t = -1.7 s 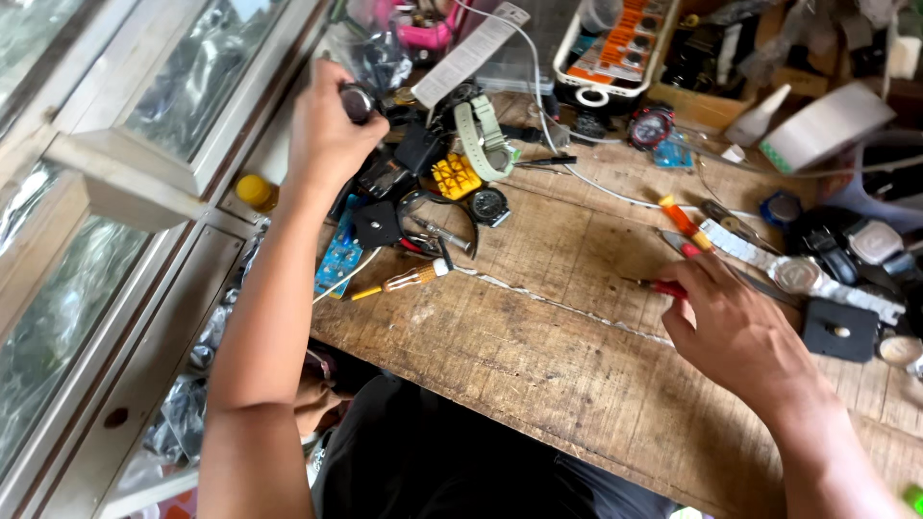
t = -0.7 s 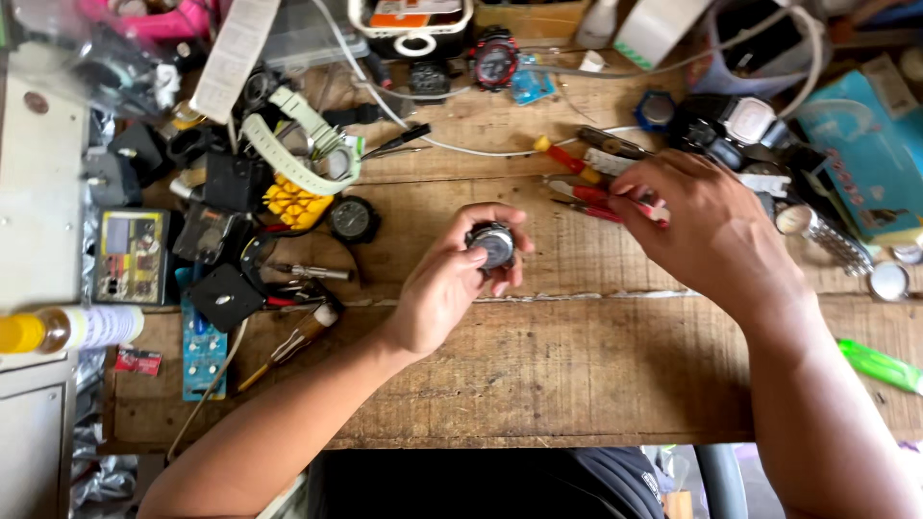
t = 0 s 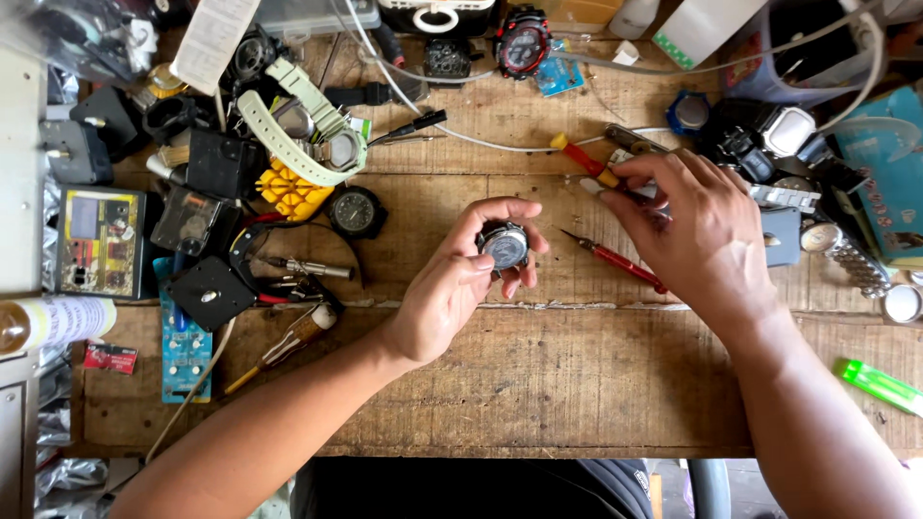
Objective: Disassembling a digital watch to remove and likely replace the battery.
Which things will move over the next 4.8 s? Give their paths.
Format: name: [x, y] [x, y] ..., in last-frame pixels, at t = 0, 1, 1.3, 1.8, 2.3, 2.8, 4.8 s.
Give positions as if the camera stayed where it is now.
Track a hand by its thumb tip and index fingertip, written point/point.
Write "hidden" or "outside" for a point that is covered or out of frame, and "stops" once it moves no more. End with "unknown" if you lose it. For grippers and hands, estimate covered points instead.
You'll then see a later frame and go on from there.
black round watch case: [503, 247] [514, 261] [518, 263] [521, 265] [521, 262] [501, 249] [454, 252]
round steel watch back cover: [505, 251] [514, 267] [518, 271] [521, 274] hidden hidden hidden
orange and yellow screwdriver: [586, 161] [643, 237] [639, 237] [637, 241] [626, 239] [567, 205] [544, 192]
left hand: [489, 258]/[534, 215] [512, 290]/[552, 240] [519, 289]/[556, 246] [528, 284]/[561, 253] [543, 275]/[555, 267] [515, 253]/[530, 259] [473, 256]/[482, 259]
right hand: [603, 196]/[624, 174] [590, 262]/[598, 235] [585, 258]/[602, 242] [584, 258]/[598, 243] [575, 257]/[579, 251] [637, 216]/[623, 199] [626, 185]/[645, 193]

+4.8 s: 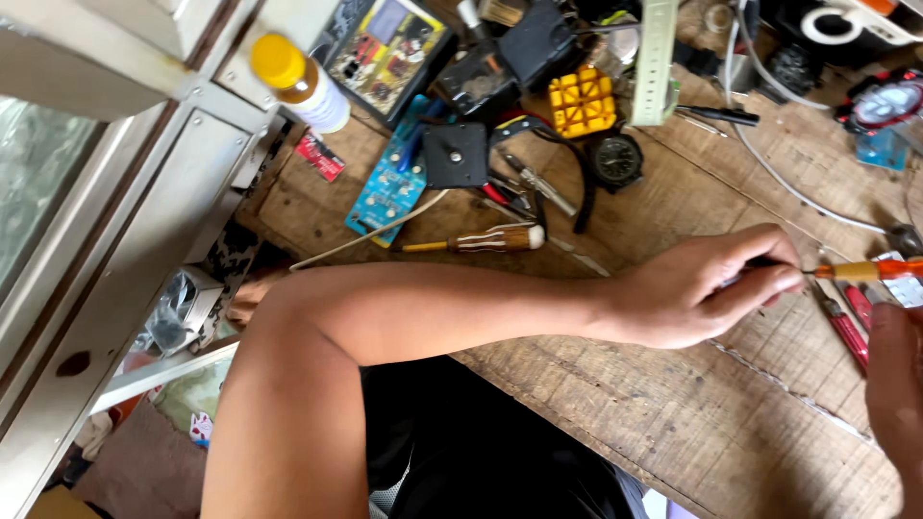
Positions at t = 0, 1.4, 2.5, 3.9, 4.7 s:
black round watch case: [756, 268] [761, 261] [790, 271] [842, 273] [828, 277]
orange and yellow screwdriver: [880, 270] [915, 252] [899, 255] outside outside
small watchmaker's hammer: hidden hidden outside outside [884, 243]
left hand: [785, 285]/[785, 293] [809, 267]/[805, 279] [838, 270]/[822, 288] [863, 270]/[859, 283] [853, 284]/[843, 294]
right hand: [878, 305]/[882, 322] outside outside outside outside

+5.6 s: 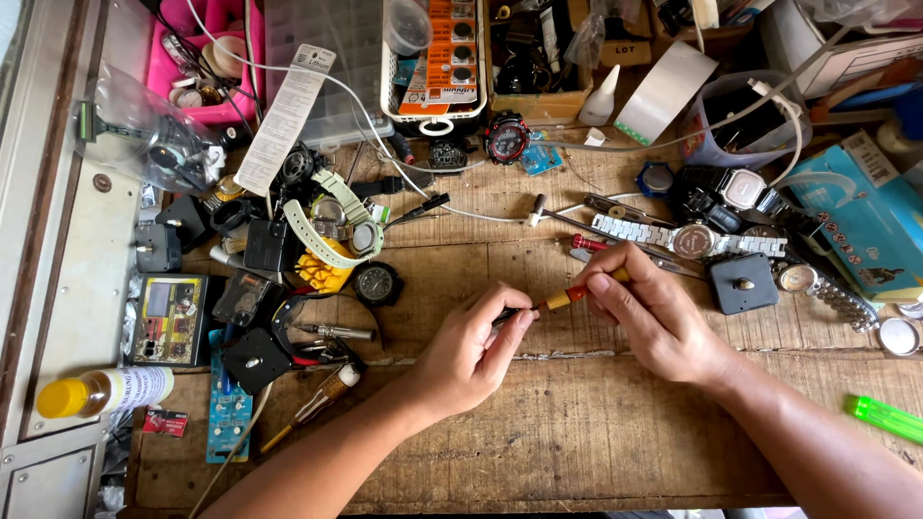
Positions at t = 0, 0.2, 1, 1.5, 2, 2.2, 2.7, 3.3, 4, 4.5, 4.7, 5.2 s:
black round watch case: [508, 316] [508, 316] [455, 266] [465, 281] [459, 289] [484, 306] [463, 293] [497, 315] [515, 324] [519, 323] [523, 321] [522, 313]
round steel watch back cover: hidden hidden [503, 298] [503, 298] [503, 298] [507, 292] [461, 260] [454, 263] stops
orange and yellow screwdriver: [580, 291] [580, 290] [605, 258] [635, 220] hidden hidden hidden [631, 227] stops
red metal precision screwdriver: [591, 244] [591, 244] [591, 244] [591, 244] [604, 254] [602, 253] [603, 251] [658, 248] [637, 263] [617, 280] [624, 269] [607, 253]
left hand: [527, 320]/[534, 324] [526, 317]/[533, 312] [467, 287]/[454, 230] [494, 299]/[482, 261] [509, 305]/[491, 287] [506, 317]/[503, 291] [489, 281]/[471, 276] [517, 324]/[501, 303] [524, 354]/[518, 274] [525, 352]/[520, 297] [529, 349]/[524, 293] [532, 346]/[518, 304]
right hand: [604, 280]/[580, 286] [602, 274]/[578, 283] [599, 262]/[603, 249] [646, 230]/[652, 228] [596, 259]/[601, 242] [591, 262]/[598, 246] [600, 259]/[610, 242] [658, 258]/[684, 213] [647, 269]/[674, 231] [627, 286]/[651, 250] [628, 270]/[654, 240] [614, 256]/[638, 230]

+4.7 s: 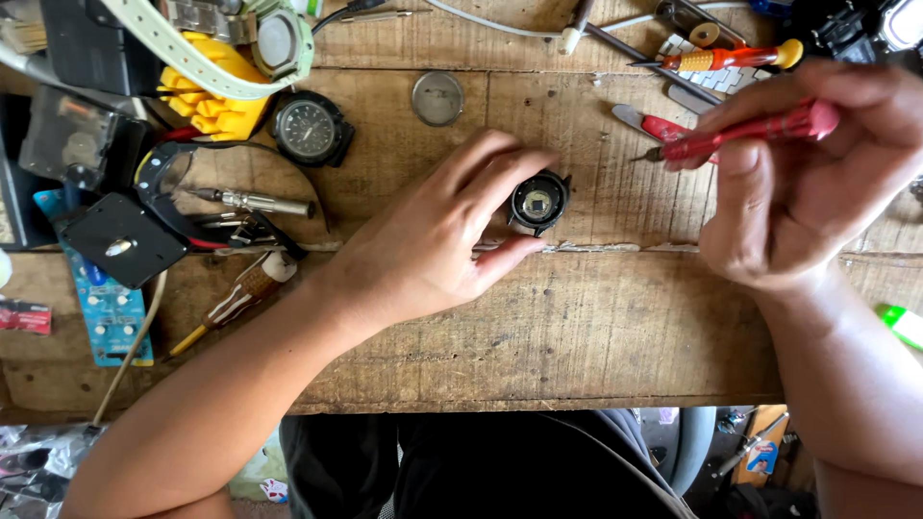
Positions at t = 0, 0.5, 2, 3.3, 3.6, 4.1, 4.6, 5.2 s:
red metal precision screwdriver: [740, 136] [725, 99] [646, 171] [629, 165] [612, 180] [636, 172] [653, 177] [684, 170]
left hand: [539, 239]/[548, 159] [546, 237]/[538, 177] [547, 239]/[533, 198] [550, 239]/[540, 195] [551, 240]/[542, 196] [551, 241]/[546, 197] stops
right hand: [744, 137]/[818, 86] [737, 110]/[803, 61] [662, 179]/[703, 129] [634, 166]/[701, 93] [614, 202]/[654, 149] [609, 191]/[657, 145] [609, 191]/[662, 128] [633, 184]/[697, 130]

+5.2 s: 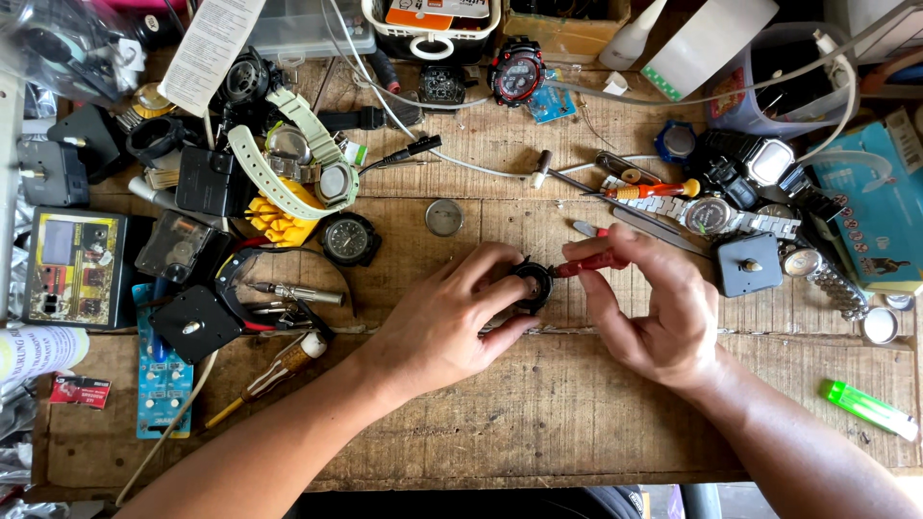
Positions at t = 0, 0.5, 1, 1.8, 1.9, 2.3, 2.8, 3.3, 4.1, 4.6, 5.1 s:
red metal precision screwdriver: [590, 264] [588, 266] [587, 268] [586, 264] [592, 265] [589, 271] [586, 273] [576, 281] [580, 286] [587, 286] [582, 292]
left hand: [535, 323]/[528, 291] [537, 323]/[528, 290] [536, 323]/[529, 290] [533, 322]/[525, 290] [534, 320]/[523, 290] [536, 320]/[523, 288] [536, 319]/[523, 290] [538, 321]/[524, 290] [533, 315]/[531, 282] [529, 309]/[530, 277] [520, 306]/[528, 284]
right hand: [584, 278]/[613, 242] [590, 278]/[603, 246] [586, 280]/[602, 243] [582, 277]/[608, 237] [588, 273]/[622, 232] [586, 279]/[610, 243] [583, 282]/[606, 246] [587, 289]/[588, 257] [584, 297]/[591, 266] [586, 302]/[602, 258] [583, 310]/[582, 280]

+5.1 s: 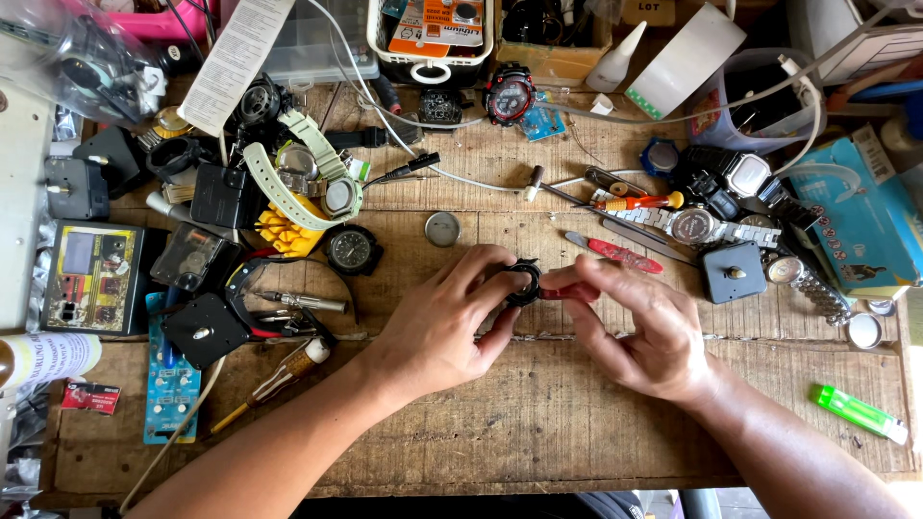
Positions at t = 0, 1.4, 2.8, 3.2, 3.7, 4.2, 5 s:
red metal precision screwdriver: [570, 293] [554, 295] [576, 286] [593, 268] [592, 262] [591, 261] [573, 262]
left hand: [514, 311]/[522, 290] [505, 305]/[524, 286] [534, 320]/[530, 276] [525, 307]/[529, 273] stops
right hand: [571, 310]/[568, 280] [564, 316]/[560, 288] [578, 299]/[582, 258] [596, 275]/[608, 232] [598, 266]/[610, 231] [598, 267]/[610, 232] [571, 277]/[581, 219]

